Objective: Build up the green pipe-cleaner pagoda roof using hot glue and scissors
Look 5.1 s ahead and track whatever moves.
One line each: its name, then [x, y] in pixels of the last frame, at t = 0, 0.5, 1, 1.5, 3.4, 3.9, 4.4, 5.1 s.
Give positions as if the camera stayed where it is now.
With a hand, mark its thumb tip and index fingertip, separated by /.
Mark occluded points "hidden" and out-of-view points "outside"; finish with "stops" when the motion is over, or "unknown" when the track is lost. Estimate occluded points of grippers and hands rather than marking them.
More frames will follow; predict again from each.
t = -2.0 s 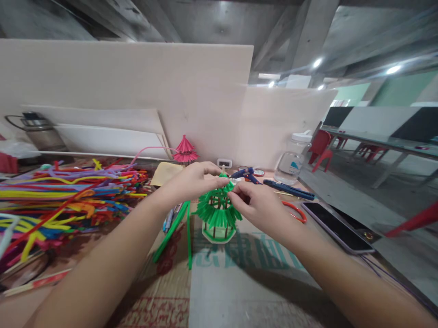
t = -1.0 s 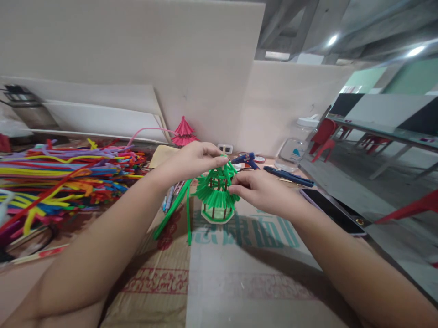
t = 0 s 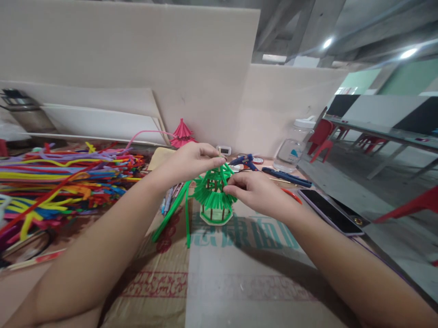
green pipe-cleaner pagoda: [216, 194] [216, 194] [216, 194] [218, 193] [229, 186] stops
left hand: [228, 162]/[223, 165] [228, 161]/[223, 166] [228, 159]/[224, 160] [208, 173]/[213, 160] [223, 207]/[224, 197] [224, 209]/[224, 199] unknown
right hand: [226, 188]/[234, 197] [224, 189]/[232, 198] [228, 183]/[241, 194] [244, 187]/[239, 190] [241, 199]/[239, 204] [248, 186]/[244, 187] [248, 145]/[243, 144] [240, 157]/[237, 156]

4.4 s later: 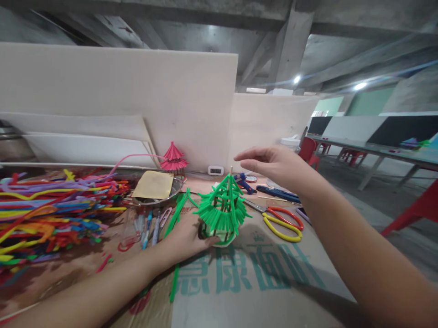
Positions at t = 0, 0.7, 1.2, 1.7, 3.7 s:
right hand: [240, 166]/[234, 165] [232, 179]/[229, 177] [232, 179]/[230, 182] [246, 163]/[245, 176] [251, 179]/[250, 183]

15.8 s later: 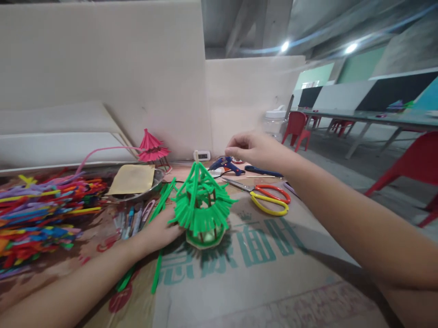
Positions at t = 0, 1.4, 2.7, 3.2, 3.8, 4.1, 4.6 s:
green pipe-cleaner pagoda: [202, 205] hidden [202, 214] [203, 212] [204, 210] [208, 209] [208, 208]
thin wooden stick: hidden [208, 196] [209, 170] [231, 161] hidden hidden hidden
right hand: [227, 152]/[230, 159] [231, 207]/[218, 205] [230, 184]/[217, 175] [242, 162]/[238, 164] [230, 158]/[229, 162] [213, 171]/[212, 172] [208, 170]/[209, 170]

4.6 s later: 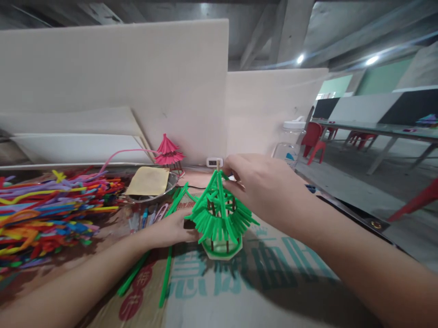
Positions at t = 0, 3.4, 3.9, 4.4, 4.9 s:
green pipe-cleaner pagoda: [221, 215] [223, 193] [222, 193] [217, 191] [216, 192]
scissors with yellow and orange handles: hidden [284, 213] [284, 216] [288, 187] [262, 204]
left hand: [202, 238]/[212, 222] [205, 217]/[199, 212] [205, 217]/[200, 213] [204, 214]/[200, 215] [209, 292]/[213, 296]
right hand: [228, 178]/[229, 177] [269, 229]/[262, 220] [264, 229]/[247, 211] [266, 191]/[266, 187] [262, 207]/[256, 196]

